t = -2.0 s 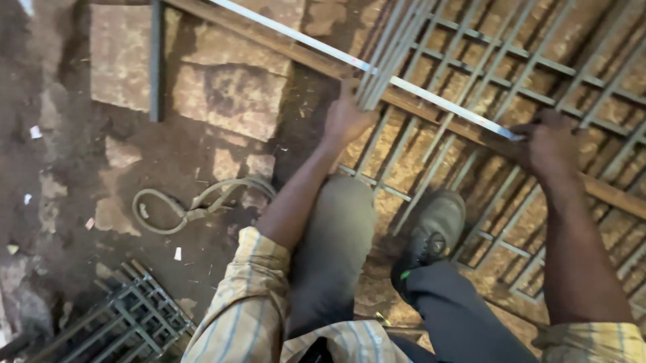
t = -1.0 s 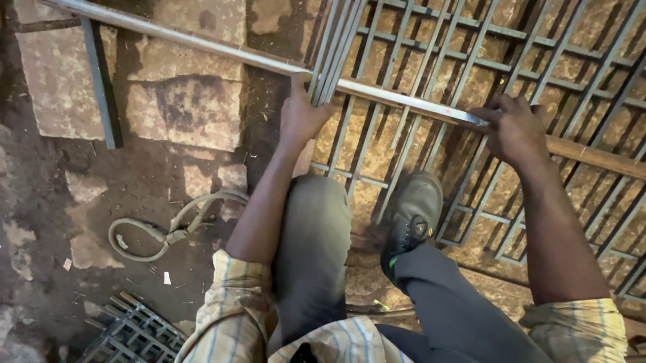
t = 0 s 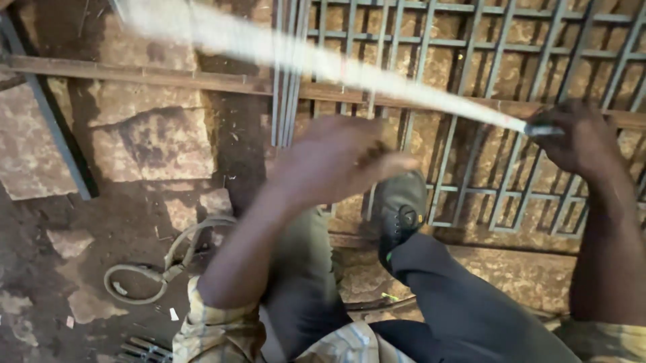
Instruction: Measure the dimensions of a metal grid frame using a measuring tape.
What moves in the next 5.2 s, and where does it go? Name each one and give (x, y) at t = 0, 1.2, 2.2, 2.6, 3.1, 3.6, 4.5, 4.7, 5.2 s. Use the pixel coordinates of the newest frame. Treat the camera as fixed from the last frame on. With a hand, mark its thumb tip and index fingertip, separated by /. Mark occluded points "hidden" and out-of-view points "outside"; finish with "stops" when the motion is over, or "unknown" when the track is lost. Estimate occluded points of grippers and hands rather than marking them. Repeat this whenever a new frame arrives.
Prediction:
measuring tape: (424, 94) (460, 100) (483, 99) (449, 101) (442, 96) (486, 96) (449, 93) (465, 104) (472, 108)
thin metal rod: (378, 55) (378, 55) (378, 55) (378, 55) (370, 76) (372, 60) (384, 36) (391, 35) (382, 62)
left hand: (412, 166)/(382, 155) (331, 95)/(326, 87) (345, 84)/(336, 83) (339, 90)/(335, 83) (339, 85)/(332, 82) (343, 73)/(334, 76) (304, 87)/(299, 83) (322, 87)/(321, 82) (339, 96)/(338, 95)
right hand: (544, 143)/(538, 126) (526, 101)/(522, 103) (534, 102)/(524, 103) (409, 135)/(411, 131) (362, 149)/(361, 139) (356, 145)/(359, 140) (361, 149)/(363, 143) (365, 146)/(368, 139) (469, 104)/(459, 110)

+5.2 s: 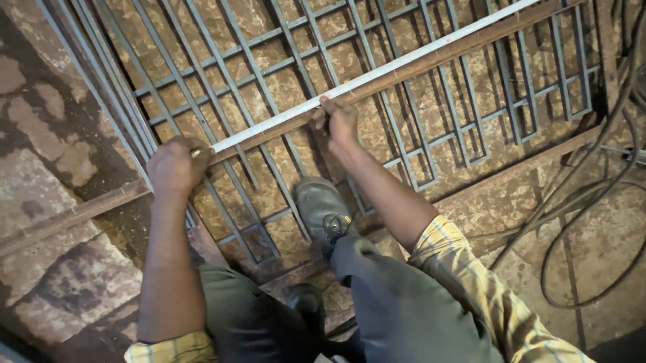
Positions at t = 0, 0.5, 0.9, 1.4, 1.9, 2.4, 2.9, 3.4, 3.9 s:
measuring tape: (323, 100) (341, 89) (300, 109) (292, 112) (295, 109) (296, 108) (298, 114) (300, 114) (319, 86)
thin metal rod: (212, 96) (212, 96) (212, 96) (219, 134) (207, 142) (199, 144) (130, 140) stops
small white chalk piece: (322, 104) (322, 104) (322, 104) (322, 104) (322, 104) (322, 104) (317, 102) (311, 100) (306, 99)
left hand: (206, 151)/(205, 151) (193, 148)/(191, 145) (199, 148)/(196, 150) (208, 142)/(198, 138) (200, 142)/(194, 145) (203, 142)/(195, 140) (200, 153)/(197, 151) (224, 158)/(218, 151) (168, 144)/(143, 135)
right hand: (321, 97)/(317, 106) (334, 90)/(332, 93) (307, 115)/(306, 121) (262, 182)/(260, 175) (261, 179)/(256, 173) (260, 178)/(256, 173) (319, 109)/(310, 108) (295, 106)/(290, 103) (308, 96)/(308, 87)

